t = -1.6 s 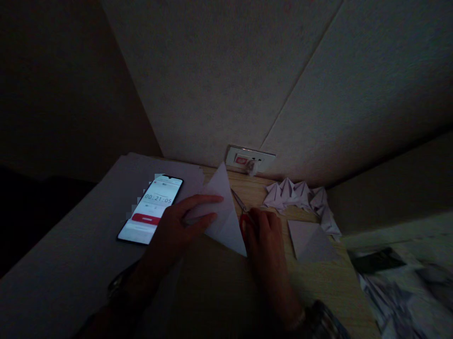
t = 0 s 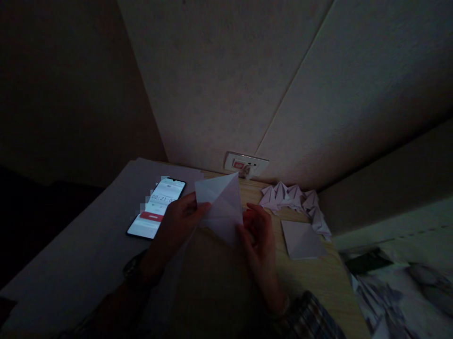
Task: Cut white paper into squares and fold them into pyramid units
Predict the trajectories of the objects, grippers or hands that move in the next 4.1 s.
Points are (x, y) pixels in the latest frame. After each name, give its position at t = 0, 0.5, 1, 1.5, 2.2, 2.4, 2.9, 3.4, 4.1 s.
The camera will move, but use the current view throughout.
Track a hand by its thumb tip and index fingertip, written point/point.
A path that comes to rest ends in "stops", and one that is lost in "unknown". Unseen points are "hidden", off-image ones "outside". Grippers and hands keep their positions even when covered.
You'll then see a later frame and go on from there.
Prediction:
white creased paper piece: (222, 206) (222, 205) (216, 200) (216, 208) (231, 216) (232, 213) (230, 207) (226, 230) (227, 233)
left hand: (212, 203)/(212, 200) (212, 204)/(211, 197) (208, 197)/(205, 191) (204, 195)/(191, 192) (216, 210)/(215, 203) (219, 218)/(224, 202) (215, 213)/(223, 207) (221, 215)/(222, 210) (224, 220)/(226, 202)
right hand: (239, 224)/(248, 206) (234, 228)/(236, 216) (237, 229)/(226, 234) (223, 237)/(218, 224) unknown

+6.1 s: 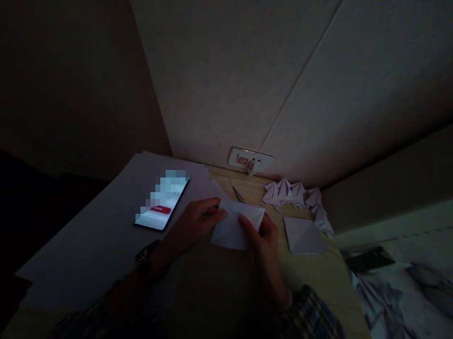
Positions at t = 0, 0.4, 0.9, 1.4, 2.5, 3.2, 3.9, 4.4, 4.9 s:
white creased paper piece: (235, 224) (233, 226) (230, 225) (225, 219) (220, 217) (223, 224) (215, 237) (216, 240) (218, 245)
left hand: (228, 212)/(213, 219) (225, 213)/(213, 219) (220, 209)/(210, 218) (217, 203)/(213, 211) (214, 204)/(202, 213) (219, 209)/(214, 210) (223, 207)/(217, 221) (227, 212)/(221, 223) (229, 216)/(224, 229)
right hand: (240, 216)/(240, 215) (251, 212)/(249, 222) (252, 212)/(246, 222) (240, 214)/(246, 233) (229, 221)/(228, 227) (234, 219)/(232, 224) (232, 221)/(234, 236) stops

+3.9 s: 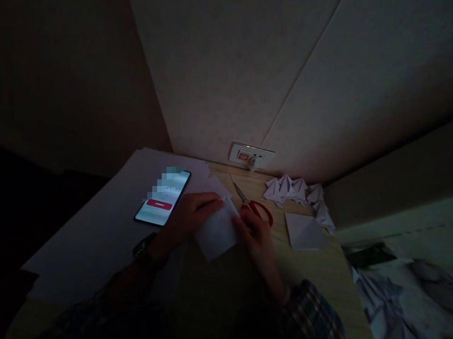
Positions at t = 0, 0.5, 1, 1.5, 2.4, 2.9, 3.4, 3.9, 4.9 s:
white creased paper piece: (216, 232) (217, 235) (219, 239) (224, 241) (231, 231) (231, 232) (233, 223) (240, 223) (242, 226)
left hand: (224, 202)/(218, 216) (228, 207)/(222, 218) (230, 211)/(225, 224) (233, 221)/(227, 228) (227, 208)/(220, 211) (221, 201)/(215, 209) (225, 210)/(214, 214) (225, 203)/(219, 208) (235, 221)/(232, 208)
right hand: (233, 216)/(235, 231) (234, 217)/(237, 230) (235, 217)/(237, 233) (244, 214)/(244, 230) (255, 213)/(247, 222) (256, 214)/(251, 229) (260, 212)/(255, 229) (273, 211)/(266, 228) (258, 214)/(252, 230)

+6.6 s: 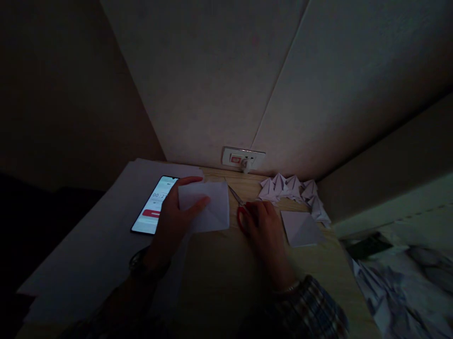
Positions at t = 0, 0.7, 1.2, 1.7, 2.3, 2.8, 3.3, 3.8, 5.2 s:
white creased paper piece: (206, 206) (211, 210) (213, 213) (221, 226) (222, 223) (219, 218) (220, 219) (212, 206) (216, 207)
red-handled scissors: (242, 206) (243, 207) (258, 199) (262, 204) (260, 207) (257, 207) (258, 207) (255, 207) (244, 206)
left hand: (209, 196)/(200, 181) (212, 200)/(205, 183) (217, 203)/(204, 176) (226, 217)/(233, 216) (225, 221)/(230, 213) (226, 220)/(229, 205) (228, 225)/(231, 201) (220, 209)/(220, 188) (216, 203)/(205, 178)
right hand: (248, 213)/(247, 207) (248, 215)/(249, 208) (255, 204)/(251, 202) (244, 212)/(253, 206) (243, 213)/(252, 209) (239, 215)/(249, 209) (240, 214)/(250, 209) (236, 217)/(247, 210) (240, 210)/(241, 216)

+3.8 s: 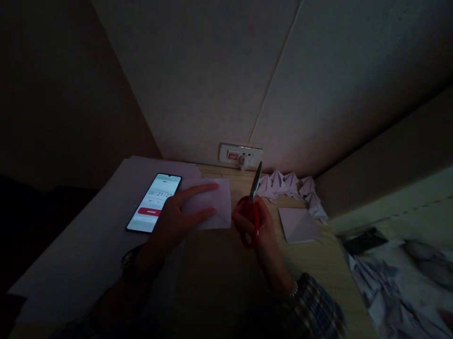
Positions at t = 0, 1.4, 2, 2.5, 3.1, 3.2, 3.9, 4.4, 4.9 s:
white creased paper piece: (208, 203) (213, 205) (217, 217) (216, 217) (213, 221) (213, 224) (209, 217) (211, 215) (195, 204)
red-handled scissors: (251, 204) (241, 203) stops
left hand: (217, 206)/(216, 185) (212, 200)/(201, 175) (216, 204)/(211, 213) (214, 202)/(209, 206) (204, 195)/(202, 210) (202, 196)/(204, 207) (189, 195)/(200, 196) (187, 196)/(199, 195) (170, 184)/(178, 185)
right hand: (232, 214)/(244, 207) (236, 207)/(238, 213) (234, 212)/(236, 219) (233, 212)/(236, 219) (230, 213)/(235, 222) (229, 214)/(231, 220) (206, 228)/(207, 224) (190, 239)/(194, 230) (210, 228)/(215, 230)

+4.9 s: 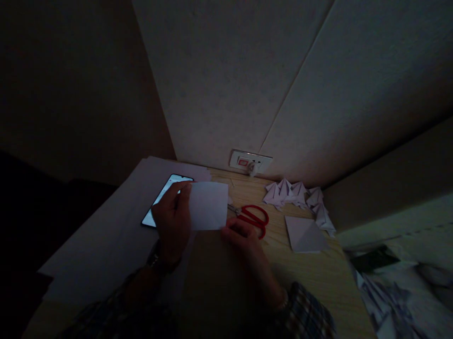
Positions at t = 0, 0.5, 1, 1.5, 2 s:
white creased paper piece: (208, 205) (221, 224) (226, 220) (230, 218) (230, 217)
left hand: (187, 185)/(193, 187) (213, 197)/(218, 203) (225, 201)/(222, 188) (227, 204)/(216, 191) (229, 206)/(233, 199)
right hand: (221, 229)/(224, 231) (231, 222)/(231, 217) (242, 214)/(245, 221) (246, 212)/(246, 217) (253, 209)/(246, 214)

